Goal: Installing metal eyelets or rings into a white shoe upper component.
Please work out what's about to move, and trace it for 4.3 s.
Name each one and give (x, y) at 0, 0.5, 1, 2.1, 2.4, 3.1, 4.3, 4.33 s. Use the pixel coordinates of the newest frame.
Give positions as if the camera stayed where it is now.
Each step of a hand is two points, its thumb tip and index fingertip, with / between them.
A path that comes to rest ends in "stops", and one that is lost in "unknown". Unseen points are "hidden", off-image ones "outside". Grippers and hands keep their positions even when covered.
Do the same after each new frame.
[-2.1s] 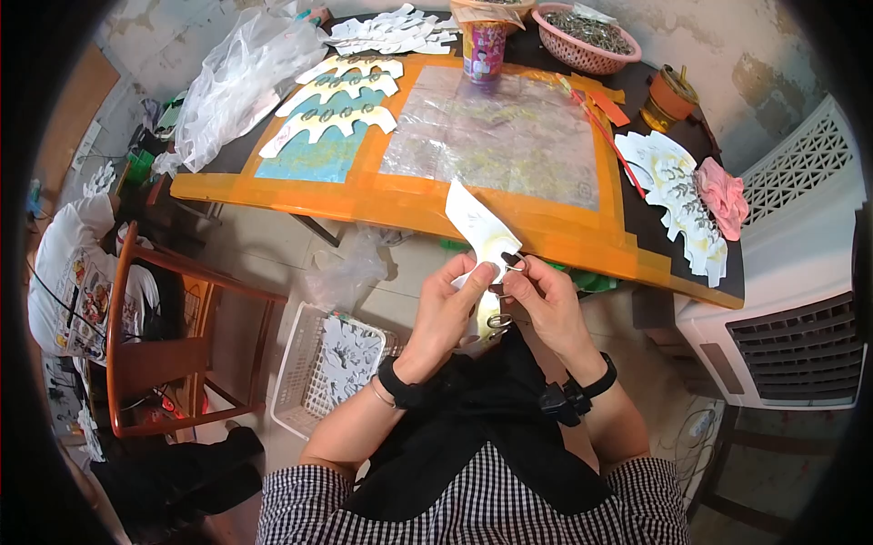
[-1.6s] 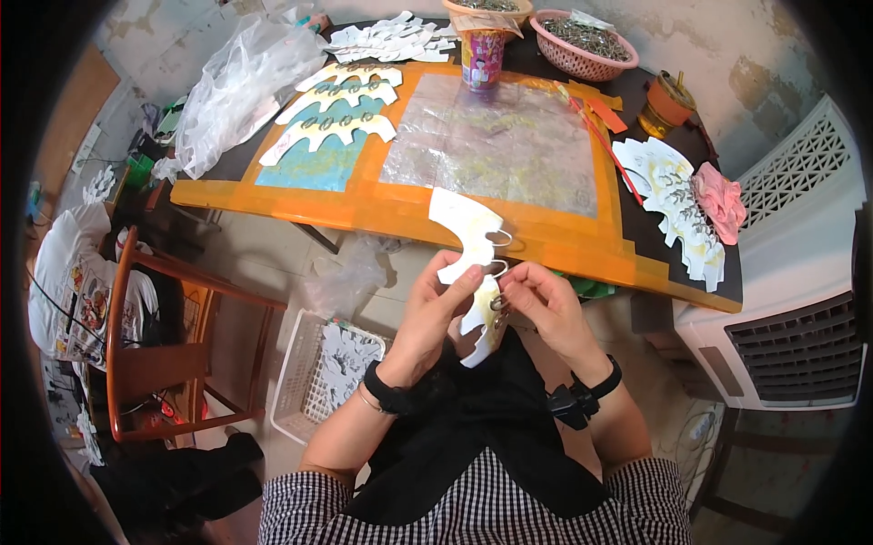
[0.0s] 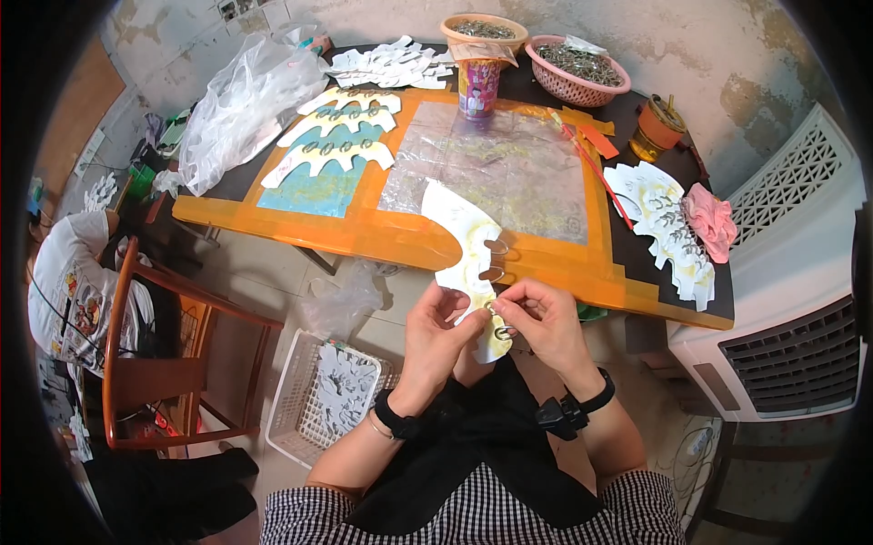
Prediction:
white shoe upper piece with metal rings: (473, 274) (470, 274) (462, 273) (481, 236) (480, 234) (486, 237) stops
left hand: (487, 313)/(473, 286) (484, 312)/(468, 279) (476, 309)/(462, 274) (513, 301)/(511, 284) (503, 251)/(506, 214) (502, 251)/(503, 243) (503, 247)/(503, 235) (502, 247)/(502, 236)
right hand: (495, 306)/(494, 307) (493, 306)/(491, 307) (491, 299)/(497, 288) (508, 230)/(510, 225) (515, 240)/(517, 234) (522, 250)/(525, 242) (525, 245)/(525, 236) (525, 244)/(525, 234)

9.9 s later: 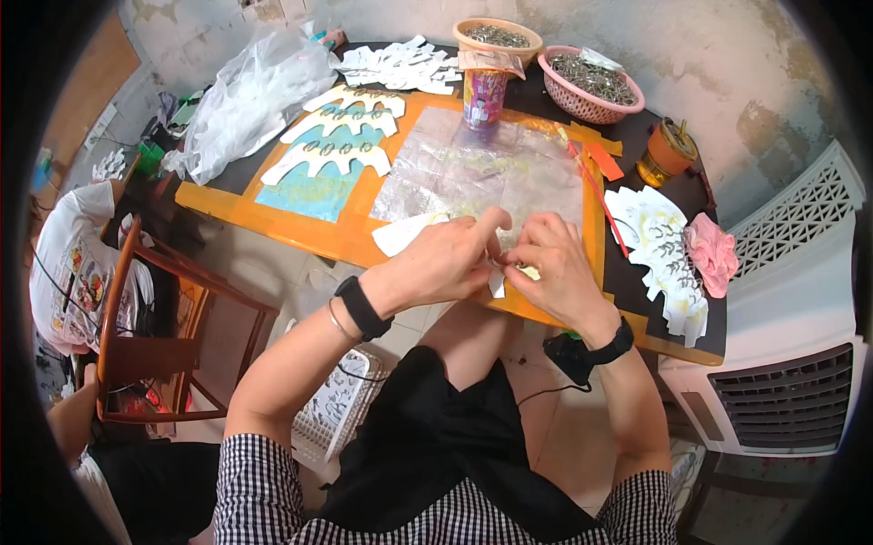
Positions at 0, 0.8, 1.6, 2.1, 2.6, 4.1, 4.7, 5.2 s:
left hand: (487, 263)/(504, 234) (494, 279)/(493, 250) (489, 266)/(488, 257) (476, 274)/(494, 263) (485, 272)/(490, 264) (492, 302)/(489, 281) stops
right hand: (512, 270)/(513, 266) (510, 270)/(511, 262) (511, 268)/(515, 260) (509, 256)/(504, 245) (506, 256)/(498, 240) (517, 265)/(510, 261) (529, 277)/(523, 269) (531, 279)/(523, 270)

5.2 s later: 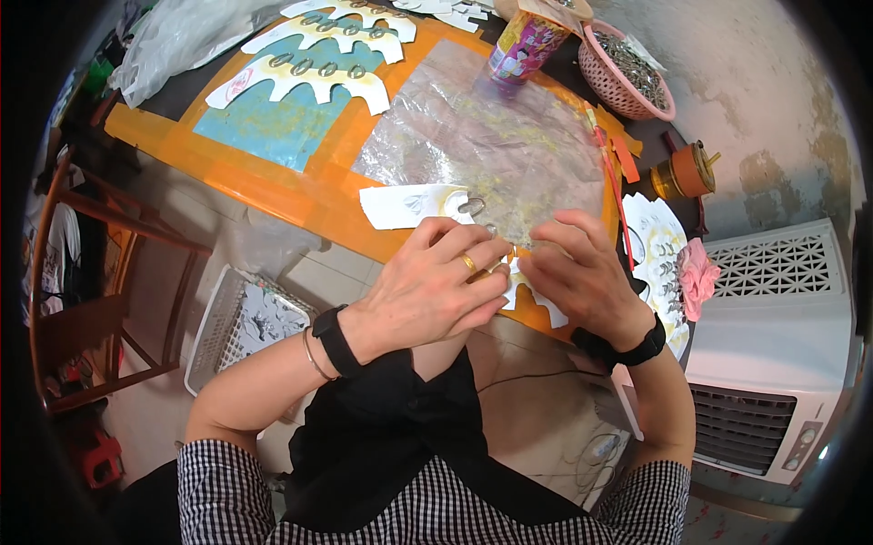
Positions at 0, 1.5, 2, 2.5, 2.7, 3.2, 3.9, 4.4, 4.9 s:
white shoe upper piece with metal rings: (477, 238) (478, 237) (479, 238) (480, 244) (481, 250) (489, 260) (477, 253) stops
left hand: (490, 304)/(498, 279) (483, 293)/(512, 261) (486, 297)/(511, 264) (473, 275)/(501, 246) (483, 254)/(496, 241) (491, 251)/(490, 242) (476, 264)/(481, 248) (492, 245)/(465, 238) (482, 254)/(468, 246)
right hand: (540, 279)/(535, 268) (535, 264)/(527, 257) (543, 269)/(530, 237) (529, 283)/(512, 259) (525, 292)/(506, 271) (535, 298)/(519, 266) (491, 314)/(504, 269) (487, 311)/(505, 269) (492, 295)/(505, 254)

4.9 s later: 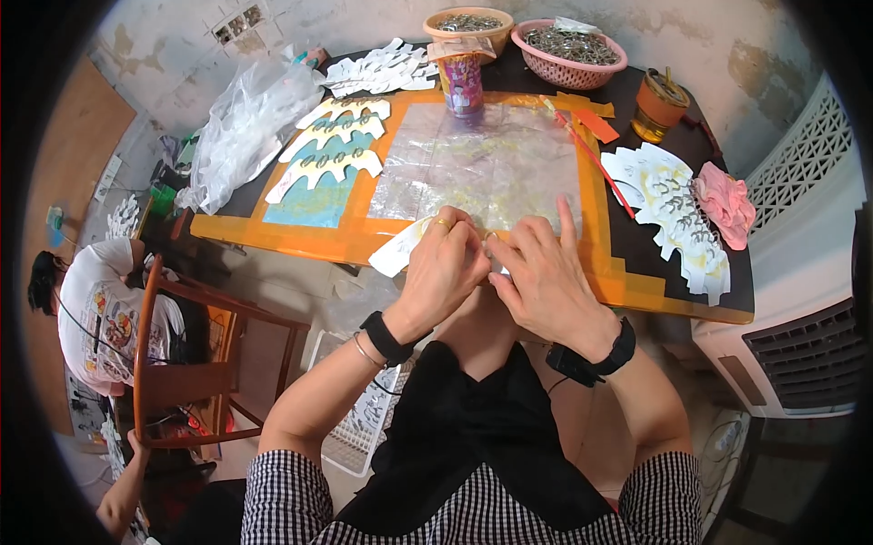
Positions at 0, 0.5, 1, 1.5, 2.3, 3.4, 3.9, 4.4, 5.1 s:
left hand: (485, 250)/(472, 247) (482, 247)/(470, 245) (491, 243)/(475, 245) (484, 245)/(470, 243) (481, 254)/(477, 246) (495, 247)/(489, 241) (490, 259)/(490, 245) (488, 258)/(490, 251) (486, 301)/(491, 271)
right hand: (498, 279)/(497, 242) (505, 285)/(498, 242) (509, 284)/(499, 245) (503, 279)/(501, 237) (503, 284)/(505, 243) (510, 259)/(508, 246) (511, 253)/(514, 252) (515, 257)/(513, 253) (521, 277)/(516, 267)

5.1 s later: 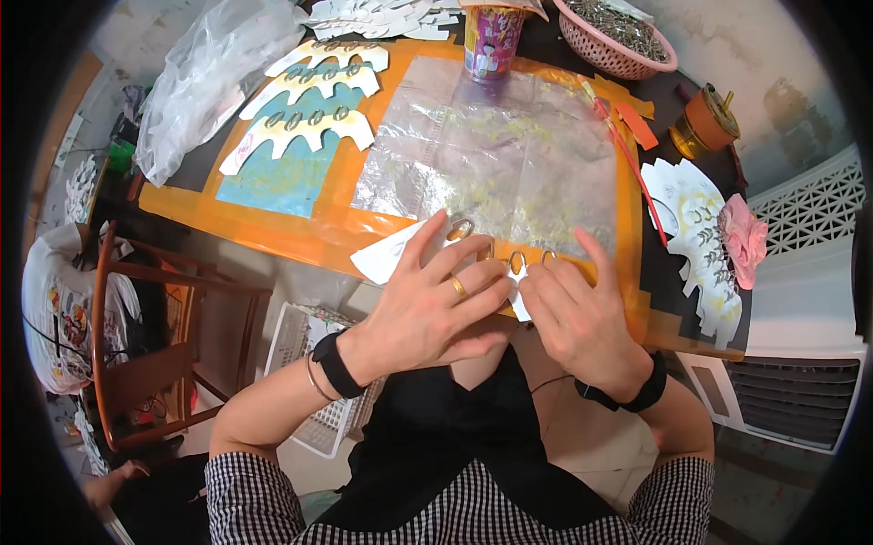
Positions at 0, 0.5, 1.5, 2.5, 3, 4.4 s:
white shoe upper piece with metal rings: (477, 267) (476, 273) (478, 264) (477, 267) (485, 258) (510, 347)
left hand: (491, 322)/(503, 292) (484, 300)/(495, 298) (481, 301)/(504, 292) (489, 300)/(503, 289) (483, 302)/(508, 257) (508, 396)/(492, 393)
right hand: (537, 301)/(533, 289) (532, 330)/(529, 295) (536, 319)/(531, 286) (537, 306)/(534, 286) (539, 288)/(529, 253) (506, 358)/(495, 354)

